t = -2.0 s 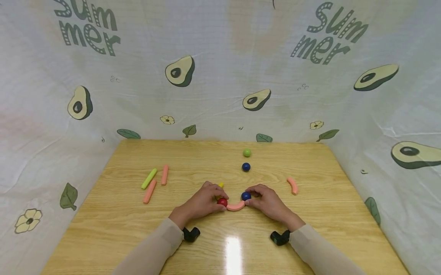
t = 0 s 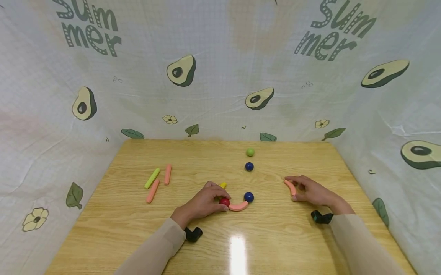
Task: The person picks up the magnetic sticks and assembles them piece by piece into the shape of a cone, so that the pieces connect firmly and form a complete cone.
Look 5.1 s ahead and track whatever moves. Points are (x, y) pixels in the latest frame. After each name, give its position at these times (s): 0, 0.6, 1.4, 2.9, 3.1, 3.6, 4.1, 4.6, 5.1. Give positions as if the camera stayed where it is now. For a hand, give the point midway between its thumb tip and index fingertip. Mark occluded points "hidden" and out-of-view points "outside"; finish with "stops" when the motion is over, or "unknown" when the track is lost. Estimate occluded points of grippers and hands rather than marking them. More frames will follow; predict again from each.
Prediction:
pink curved magnetic stick: (291, 187) (290, 186) (277, 188) (257, 189) (256, 189) (255, 189) (254, 189) (254, 189) (251, 190)
left hand: (231, 207) (231, 207) (231, 206) (231, 205) (231, 205) (231, 206) (231, 205) (228, 190) (229, 188)
right hand: (292, 188) (290, 188) (276, 191) (257, 191) (256, 191) (255, 191) stops

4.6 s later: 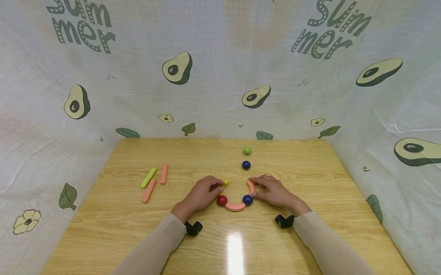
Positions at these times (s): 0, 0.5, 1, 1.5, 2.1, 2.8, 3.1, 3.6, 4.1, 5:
blue magnetic ball: (246, 165) (246, 165) (246, 165) (246, 165) (246, 165) (246, 164) (246, 164) (243, 165) (236, 175) (234, 181)
right hand: (252, 188) (249, 189) (247, 190) (244, 189) (244, 189) (249, 163) (248, 163) (245, 165) (236, 176) (233, 184)

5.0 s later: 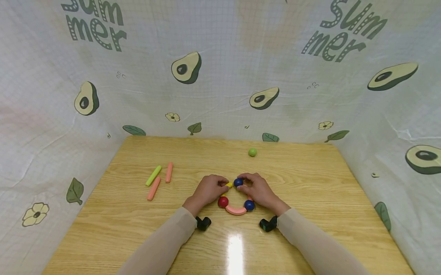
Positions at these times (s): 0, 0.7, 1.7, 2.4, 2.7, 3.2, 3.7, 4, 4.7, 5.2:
blue magnetic ball: (249, 205) (250, 205) (248, 202) (247, 194) stops
blue magnetic ball: (238, 183) (238, 184) (233, 182) (227, 181) (223, 182) stops
yellow curved magnetic stick: (227, 186) (229, 186) (225, 187) (221, 191) (219, 192) stops
pink curved magnetic stick: (248, 192) (248, 191) (245, 189) (239, 184) stops
left hand: (231, 187) (232, 187) (229, 186) (223, 189) (221, 191) (220, 192) (220, 192) (220, 192) (176, 166) (175, 168)
right hand: (238, 185) (245, 186) (250, 191) (248, 195) stops

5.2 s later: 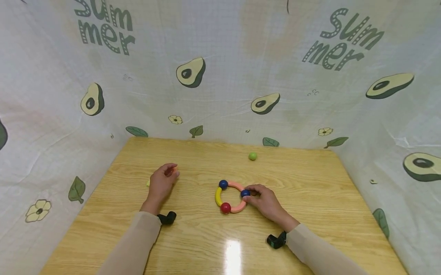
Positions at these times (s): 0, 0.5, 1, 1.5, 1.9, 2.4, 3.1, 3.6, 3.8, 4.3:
red magnetic ball: (225, 208) (226, 208) (225, 208) (225, 208) (226, 208) (226, 208) (226, 208) (224, 208) (223, 208) (219, 201)
yellow curved magnetic stick: (218, 196) (218, 197) (217, 196) (217, 197) (216, 197) (216, 197) (216, 197) (216, 197) (216, 197) (218, 187)
pink straight magnetic stick: (174, 171) (182, 174) (184, 174) (188, 169) (202, 171) (218, 172) (221, 175) (222, 175) (222, 175) (227, 171)
left hand: (177, 170) (181, 173) (184, 172) (189, 169) (204, 172) (220, 175) (223, 178) (224, 182) (224, 183) (221, 189)

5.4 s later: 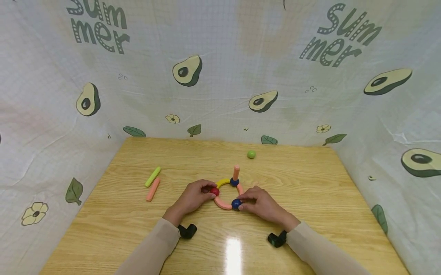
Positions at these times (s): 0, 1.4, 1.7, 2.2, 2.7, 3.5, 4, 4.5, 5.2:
blue magnetic ball: (236, 204) (229, 207) stops
blue magnetic ball: (234, 182) (240, 187) stops
pink curved magnetic stick: (240, 191) (241, 201) stops
pink straight magnetic stick: (236, 173) (243, 178) stops
pink straight magnetic stick: (153, 189) (153, 189) (153, 189) (153, 189) (153, 189) (156, 185) (155, 187) (166, 187) (176, 180)
left hand: (217, 193) (218, 187) (220, 186) (220, 187) (215, 184) (158, 183) (155, 190) (163, 189) (175, 182)
right hand: (239, 206) (242, 187) stops

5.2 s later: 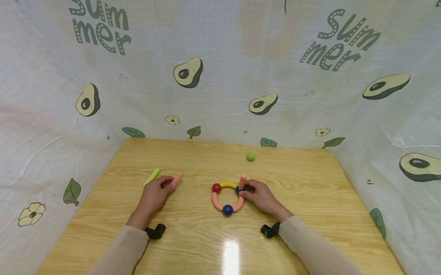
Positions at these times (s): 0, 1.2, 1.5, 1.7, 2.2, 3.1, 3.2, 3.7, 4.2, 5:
blue magnetic ball: (227, 210) (228, 210) (227, 210) (227, 210) (226, 210) (224, 209) (223, 209) (222, 208) (217, 206) (215, 204)
blue magnetic ball: (240, 189) (239, 190) (239, 190) (239, 190) (239, 191) (240, 193) (240, 194) (240, 194) (240, 198) (239, 201)
pink curved magnetic stick: (216, 202) (216, 203) (216, 202) (216, 202) (216, 202) (214, 200) (214, 200) (213, 198) (213, 193) (213, 191)
pink curved magnetic stick: (240, 204) (240, 204) (239, 204) (240, 204) (239, 204) (236, 207) (236, 207) (235, 207) (231, 209) (228, 210)
pink straight magnetic stick: (243, 182) (242, 182) (242, 181) (242, 181) (242, 181) (242, 184) (242, 184) (242, 185) (242, 189) (241, 191)
pink straight magnetic stick: (175, 181) (215, 179) (215, 179) (217, 179) (216, 180) (219, 177) (219, 177) (219, 178) (222, 175) (224, 174)
left hand: (174, 183) (217, 182) (219, 182) (219, 183) (219, 188) (221, 186) (221, 186) (217, 193) (216, 191) (218, 208)
right hand: (241, 191) (240, 191) (240, 191) (240, 191) (240, 191) (240, 194) (240, 194) (240, 194) (241, 198) (241, 201)

